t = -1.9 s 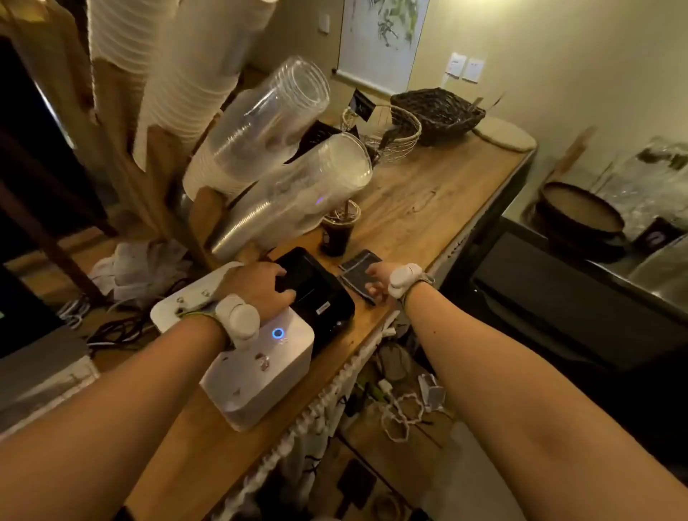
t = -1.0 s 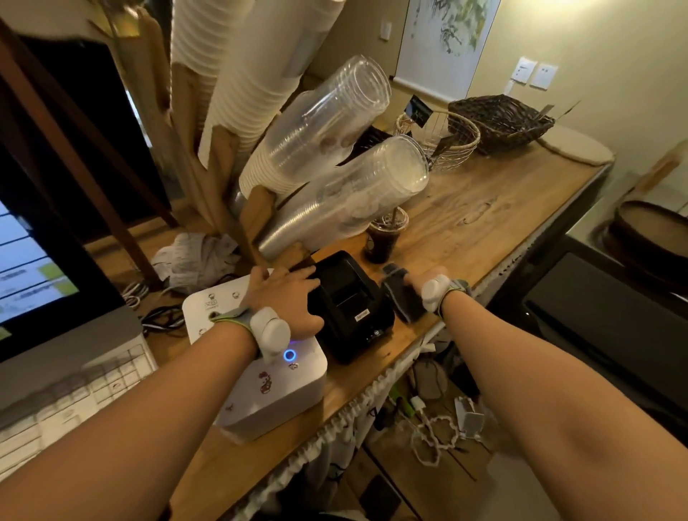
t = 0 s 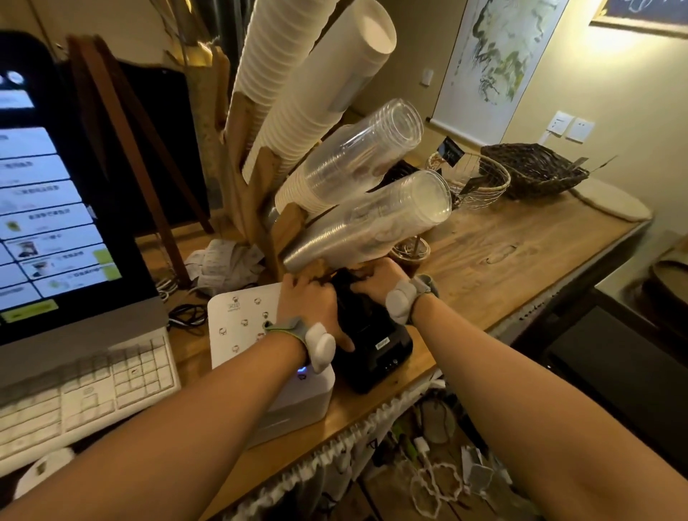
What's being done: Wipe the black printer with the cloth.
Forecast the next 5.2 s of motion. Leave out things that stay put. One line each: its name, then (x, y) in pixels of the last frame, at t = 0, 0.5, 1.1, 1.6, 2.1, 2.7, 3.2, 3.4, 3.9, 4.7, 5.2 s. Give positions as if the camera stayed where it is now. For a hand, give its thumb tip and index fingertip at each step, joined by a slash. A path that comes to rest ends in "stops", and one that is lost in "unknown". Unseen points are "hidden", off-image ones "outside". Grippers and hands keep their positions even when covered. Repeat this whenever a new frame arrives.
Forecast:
dark gray cloth: (348, 290) (333, 291) (354, 282) (338, 287) (324, 288) (336, 292) (339, 285) (330, 289) (371, 294) (362, 295) (347, 303)
left hand: (361, 344)/(331, 302) (350, 330)/(325, 306) (354, 340)/(320, 316) (354, 340)/(320, 313) (355, 341)/(321, 307) (353, 339)/(319, 317) (353, 339)/(320, 314) (354, 341)/(322, 309) (361, 293)/(368, 275) (390, 349)/(378, 298) (399, 324)/(334, 304)
right hand: (352, 290)/(352, 287) (343, 298)/(333, 296) (362, 275)/(364, 277) (343, 282)/(340, 281) (322, 291)/(318, 296) (338, 279)/(344, 284) (342, 279)/(343, 285) (339, 290)/(330, 291) (392, 293)/(388, 297) (395, 308)/(387, 313) (395, 313)/(390, 314)

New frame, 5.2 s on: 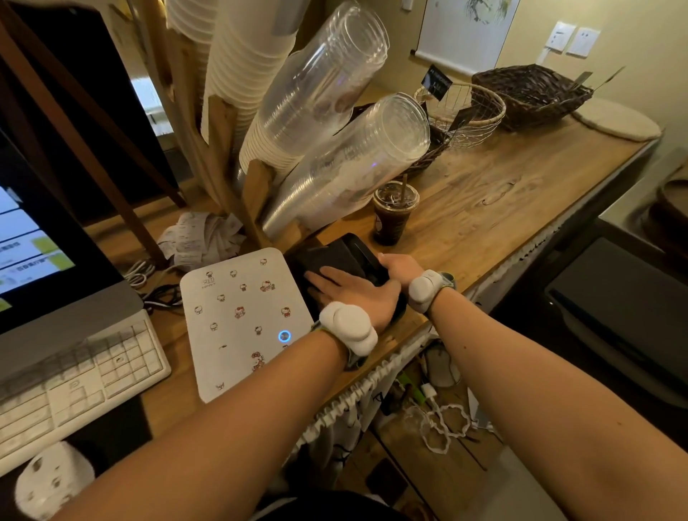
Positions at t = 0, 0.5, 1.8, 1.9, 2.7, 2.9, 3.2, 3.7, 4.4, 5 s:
dark gray cloth: (331, 264) (331, 271) (326, 278) (330, 285) (340, 294) (342, 295) (334, 290) (356, 283) (349, 273) (352, 281)
left hand: (388, 280)/(317, 268) (394, 276)/(321, 277) (386, 279)/(320, 291) (394, 296)/(329, 301) (389, 336)/(355, 325) (374, 333)/(357, 322) (359, 323)/(349, 313) (324, 284)/(322, 271) (327, 289)/(320, 273) (338, 291)/(321, 273)
right hand: (386, 269)/(381, 271) (382, 271)/(378, 270) (384, 268)/(376, 270) (386, 265)/(381, 265) (377, 254)/(377, 270) (376, 249)/(390, 260) (366, 304)/(351, 295) (371, 274)/(371, 267) (370, 264)/(358, 250) (365, 294)/(358, 284)

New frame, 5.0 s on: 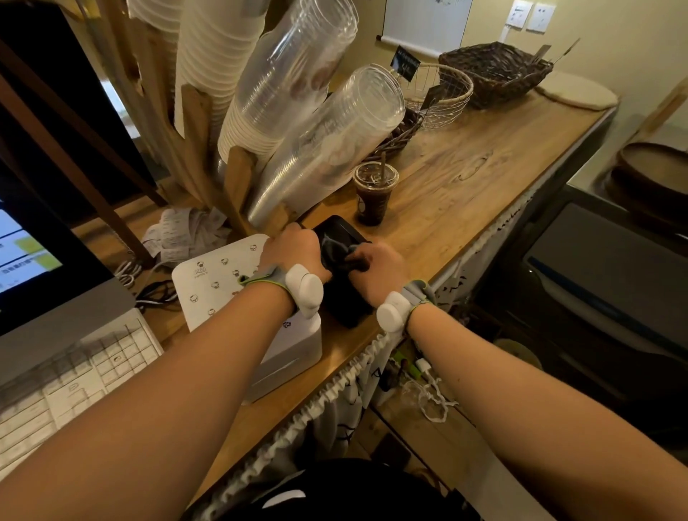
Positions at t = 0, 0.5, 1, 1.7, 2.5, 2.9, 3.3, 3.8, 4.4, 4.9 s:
dark gray cloth: (342, 259) (362, 269) (380, 274) (376, 279) (344, 225) (337, 218) (340, 221) (375, 244) (391, 267) (341, 227)
left hand: (329, 269)/(311, 254) (337, 282)/(313, 249) (337, 282)/(311, 251) (329, 278)/(311, 253) (345, 283)/(314, 237) (345, 285)/(313, 239) (345, 287)/(317, 247) stops
right hand: (356, 269)/(348, 261) (373, 282)/(374, 277) (394, 288)/(390, 275) (391, 287)/(393, 281) (348, 217)/(343, 226) (338, 212)/(332, 215) (340, 215)/(340, 223) (369, 240)/(364, 246) (386, 266)/(391, 267) (341, 218)/(335, 220)

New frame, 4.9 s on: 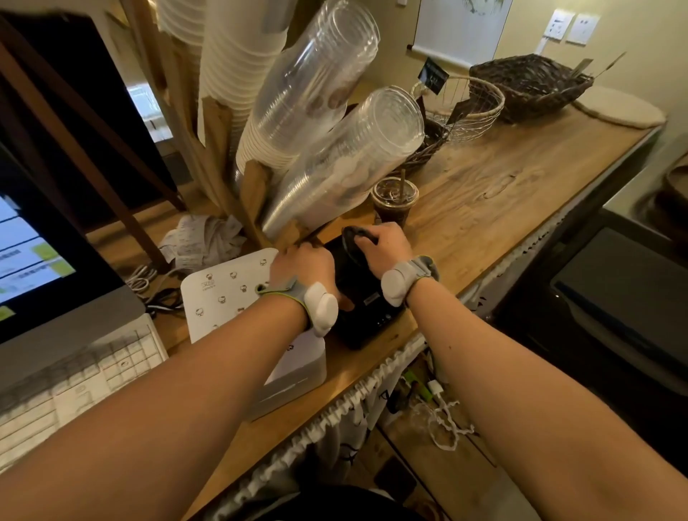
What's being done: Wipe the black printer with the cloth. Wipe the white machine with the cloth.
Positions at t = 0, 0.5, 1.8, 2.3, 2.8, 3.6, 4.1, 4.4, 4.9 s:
dark gray cloth: (355, 245) (323, 243) (257, 294) (269, 270) (230, 266) (228, 275) (244, 280) (193, 333) (211, 330)
left hand: (358, 307)/(325, 268) (303, 275)/(294, 271) (209, 303)/(195, 270) (207, 345)/(199, 280) (192, 352)/(184, 274) (178, 327)/(170, 269) (162, 285)/(190, 267) (174, 284)/(205, 270) (177, 296)/(209, 279)
right hand: (354, 236)/(348, 237) (341, 251)/(324, 242) (250, 284)/(268, 267) (277, 266)/(267, 243) (246, 272)/(228, 249) (247, 290)/(220, 272) (264, 294)/(239, 278) (227, 355)/(185, 354) (243, 354)/(203, 349)

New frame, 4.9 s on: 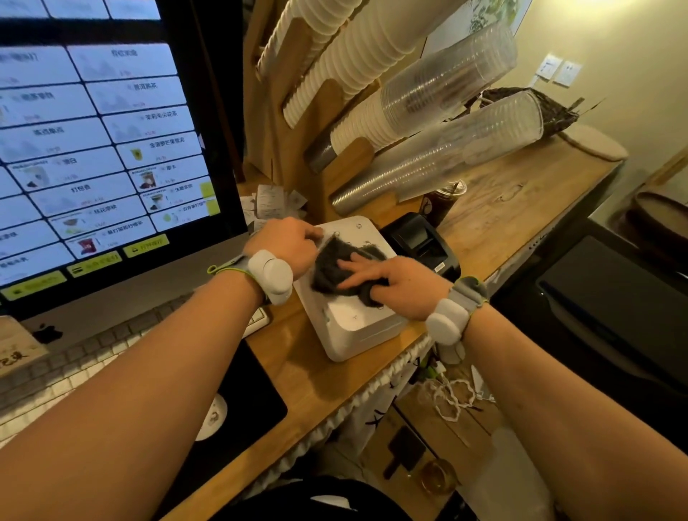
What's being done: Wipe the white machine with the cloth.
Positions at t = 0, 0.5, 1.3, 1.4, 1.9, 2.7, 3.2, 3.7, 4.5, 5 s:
dark gray cloth: (346, 270) (350, 284) (348, 292) (354, 294) (394, 310) (342, 334) (357, 329) (363, 346) (371, 347) (360, 339)
left hand: (309, 243)/(327, 233) (312, 243)/(329, 241) (312, 248)/(327, 245) (312, 250)/(328, 248) (355, 268)/(331, 232) (352, 309)/(338, 238) (354, 309)/(337, 239) stops
right hand: (373, 290)/(339, 285) (381, 303)/(343, 298) (358, 320)/(325, 296) (372, 321)/(341, 293) (391, 306)/(411, 290) (353, 332)/(375, 324) (372, 319)/(382, 324) (375, 333)/(380, 331) (386, 325)/(386, 333) (380, 326)/(377, 324)

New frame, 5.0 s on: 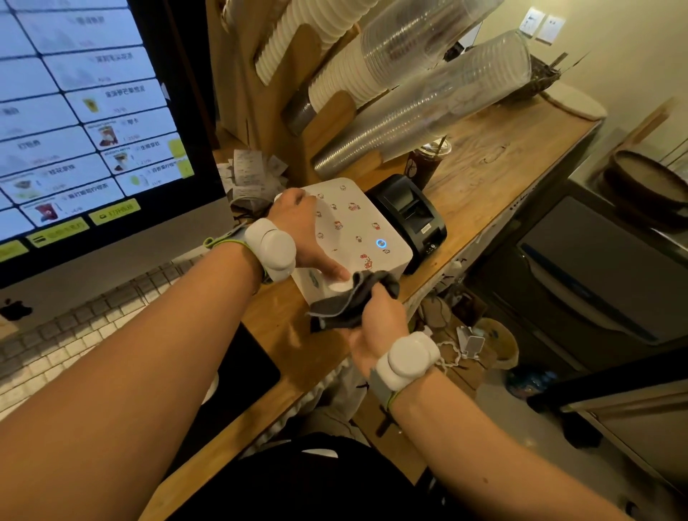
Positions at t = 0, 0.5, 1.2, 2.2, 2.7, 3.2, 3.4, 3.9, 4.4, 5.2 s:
dark gray cloth: (350, 301) (319, 240) (287, 229) (289, 227) (279, 232) (279, 237) (298, 256) (301, 277) (305, 286) (315, 274)
left hand: (346, 269)/(316, 200) (323, 168)/(319, 208) (284, 222)/(289, 235) (280, 225)/(273, 237) (287, 237)/(268, 218) (284, 237)/(266, 222) (303, 251)/(277, 233) (305, 275)/(285, 256) (309, 285)/(288, 263) (330, 268)/(288, 251)
right hand: (370, 287)/(367, 286) (338, 222)/(337, 225) (349, 189)/(363, 205) (342, 192)/(350, 205) stops

